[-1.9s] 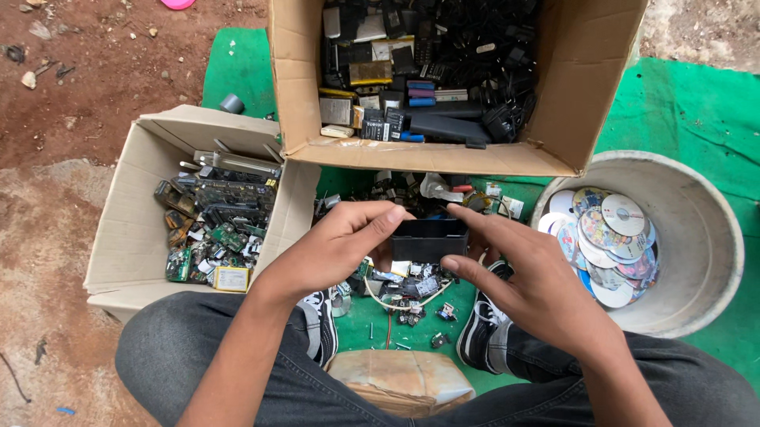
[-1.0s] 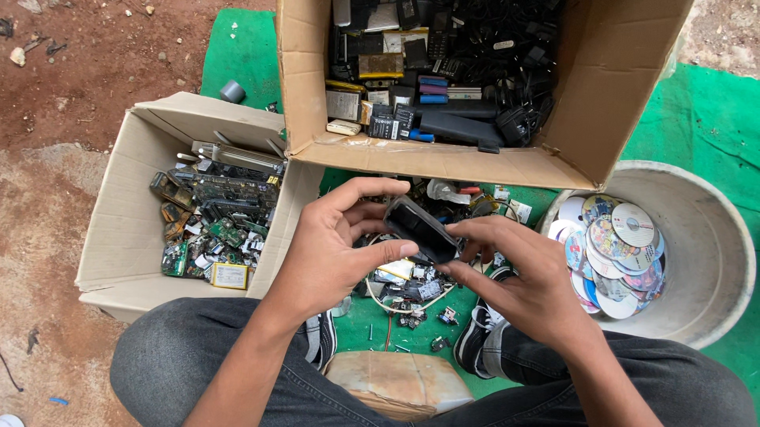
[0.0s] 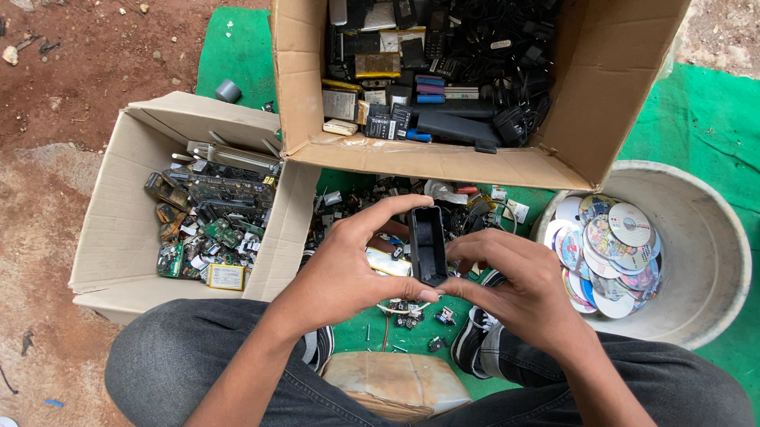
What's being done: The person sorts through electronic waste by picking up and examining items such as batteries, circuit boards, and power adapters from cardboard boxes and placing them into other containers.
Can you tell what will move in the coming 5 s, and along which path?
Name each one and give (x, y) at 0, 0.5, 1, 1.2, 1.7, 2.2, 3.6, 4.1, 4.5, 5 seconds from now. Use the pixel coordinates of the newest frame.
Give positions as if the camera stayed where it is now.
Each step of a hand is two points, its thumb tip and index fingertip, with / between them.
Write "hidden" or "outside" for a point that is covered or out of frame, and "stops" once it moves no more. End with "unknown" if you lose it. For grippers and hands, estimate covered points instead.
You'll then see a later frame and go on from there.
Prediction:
black plastic adapter casing: (429, 244) (420, 243) (436, 207) (440, 141) (382, 13) hidden hidden hidden hidden hidden
left hand: (436, 301)/(431, 204) (429, 237)/(424, 220) (422, 207)/(428, 209) (441, 232)/(433, 201) (380, 265)/(368, 245) (362, 234)/(348, 210) (376, 220)/(367, 222) (396, 194)/(395, 192) (401, 192)/(399, 191) (423, 222)/(420, 220)
right hand: (440, 288)/(452, 259) (423, 290)/(441, 214) (438, 233)/(450, 199) (435, 167)/(449, 134) (364, 13)/(375, 6) outside (462, 282)/(451, 265) (478, 321)/(459, 304) (495, 303)/(484, 284) (472, 275)/(468, 261)

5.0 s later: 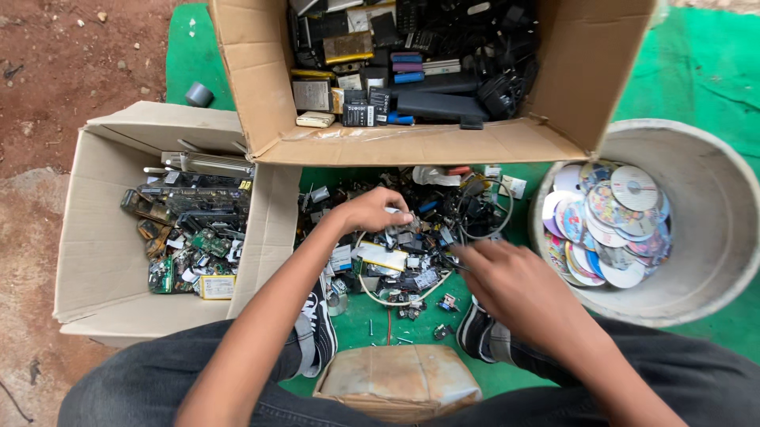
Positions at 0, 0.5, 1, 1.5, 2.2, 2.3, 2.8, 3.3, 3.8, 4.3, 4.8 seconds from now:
small circuit board with pale blue ribbon cable: (404, 217) (426, 272) (438, 250) (429, 255) (443, 230) (439, 235) (447, 226) (411, 265) (190, 260) (247, 245) hidden
left hand: (413, 217)/(410, 215) (409, 282)/(429, 261) (410, 252)/(431, 233) (402, 259)/(433, 210) (435, 272)/(430, 275) (434, 273)/(430, 273) (408, 299)/(467, 237) (388, 289)/(409, 260) (193, 280)/(181, 257) (253, 255)/(243, 246) (229, 238)/(232, 243)
right hand: (465, 276)/(459, 261) (443, 289)/(431, 253) (437, 274)/(441, 232) (431, 274)/(441, 224) (453, 247)/(469, 214) (445, 251)/(456, 221) (471, 243)/(461, 233) (428, 269)/(417, 241) (209, 270)/(199, 248) (220, 239)/(214, 237) (242, 247)/(228, 247)

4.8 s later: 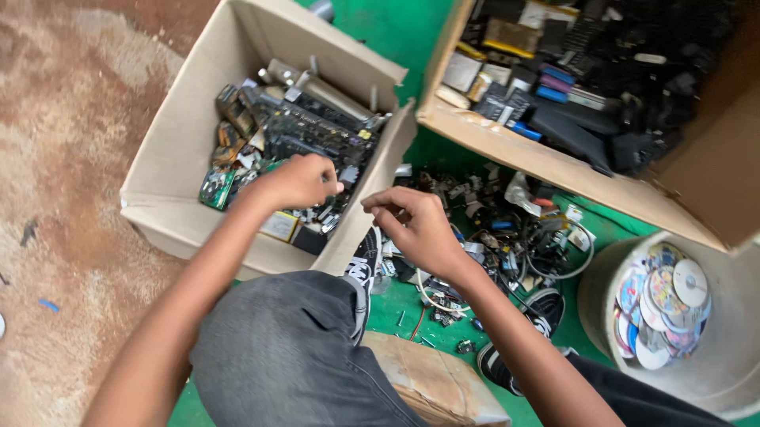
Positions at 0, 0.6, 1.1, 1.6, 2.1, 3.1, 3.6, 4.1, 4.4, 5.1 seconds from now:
small circuit board with connectors: hidden hidden hidden (422, 190) (491, 227) (609, 349) (610, 361) (629, 345) (610, 333) (311, 195)
left hand: (341, 189)/(335, 193) (466, 274)/(453, 259) (425, 203)/(415, 172) (432, 199)/(423, 187) (497, 242)/(494, 214) (610, 329)/(565, 351) (600, 310)/(578, 363) (617, 333)/(601, 396) (607, 342)/(592, 360) (390, 277)/(366, 238)
right hand: (380, 210)/(364, 204) (560, 303)/(549, 290) (525, 290)/(512, 281) (511, 273)/(498, 268) (561, 294)/(551, 276) (634, 372)/(626, 334) (646, 389)/(641, 356) (657, 345)/(628, 339) (636, 323)/(610, 324) (303, 183)/(305, 178)

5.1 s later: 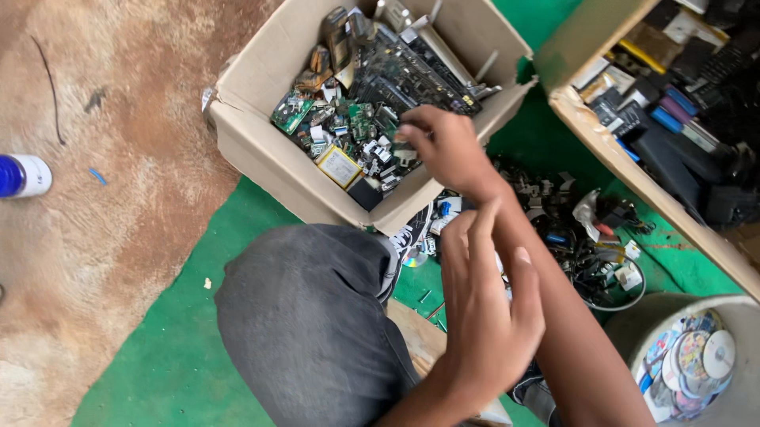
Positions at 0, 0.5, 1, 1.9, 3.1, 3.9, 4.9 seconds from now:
small circuit board with connectors: (405, 145) (371, 150) hidden hidden hidden hidden hidden
left hand: (519, 253)/(500, 204) (525, 252)/(537, 237) (536, 258)/(547, 250) (530, 260)/(529, 254) (463, 188)/(464, 179) (440, 180)/(434, 178) (446, 183)/(441, 183)
right hand: (404, 129)/(404, 125) (371, 153)/(374, 151) (500, 190)/(492, 175) (408, 258)/(407, 237) (437, 201)/(437, 198) (476, 226)/(474, 220) (450, 240)/(451, 225)

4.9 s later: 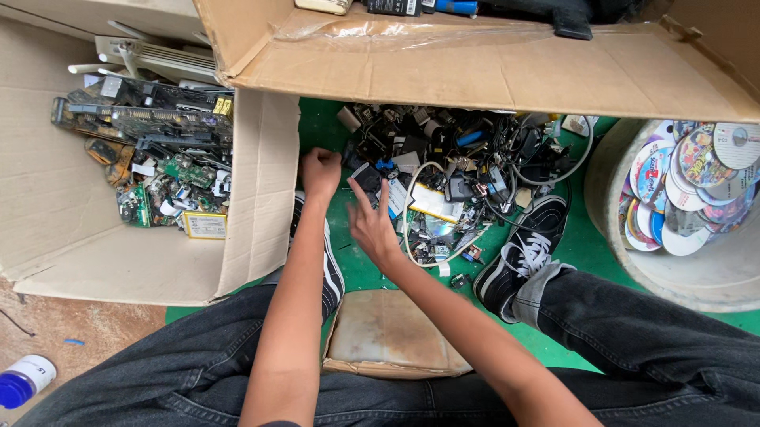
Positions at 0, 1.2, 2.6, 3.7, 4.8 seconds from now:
small white and metal connector part: hidden (444, 214) (305, 355) (247, 195) hidden
silver phone battery: (349, 119) (349, 119) (349, 119) (349, 119) (330, 135)
left hand: (336, 155)/(334, 156) (444, 206)/(451, 214) (262, 402)/(274, 356) (244, 192)/(242, 190) (154, 234)/(182, 207)
right hand: (357, 219)/(350, 204) (475, 229)/(485, 178) (332, 349)/(320, 353) (378, 217)/(377, 209) (337, 134)/(339, 122)

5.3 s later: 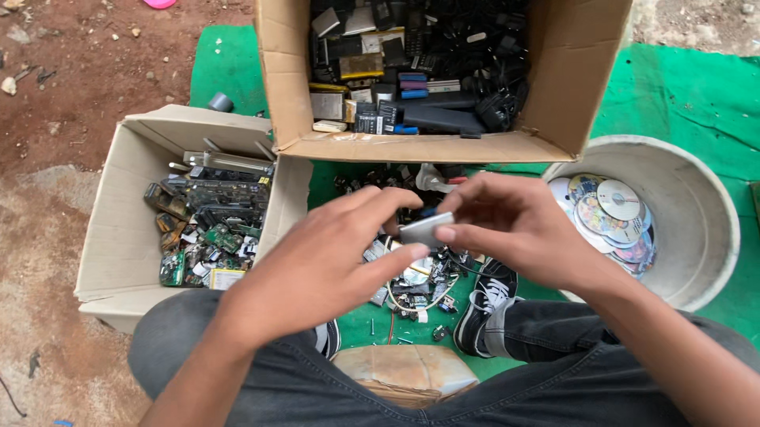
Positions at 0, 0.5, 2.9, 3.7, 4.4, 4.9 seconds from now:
silver phone battery: (426, 230) (449, 232) hidden hidden hidden hidden
flat black phone battery: hidden hidden hidden hidden (377, 218) (417, 220)
left hand: (420, 249)/(420, 212) (425, 242)/(430, 221) (380, 211)/(383, 205) (361, 237)/(347, 209) (354, 210)/(341, 226) (409, 237)/(416, 198)
right hand: (440, 236)/(441, 221) (468, 249)/(467, 226) unknown

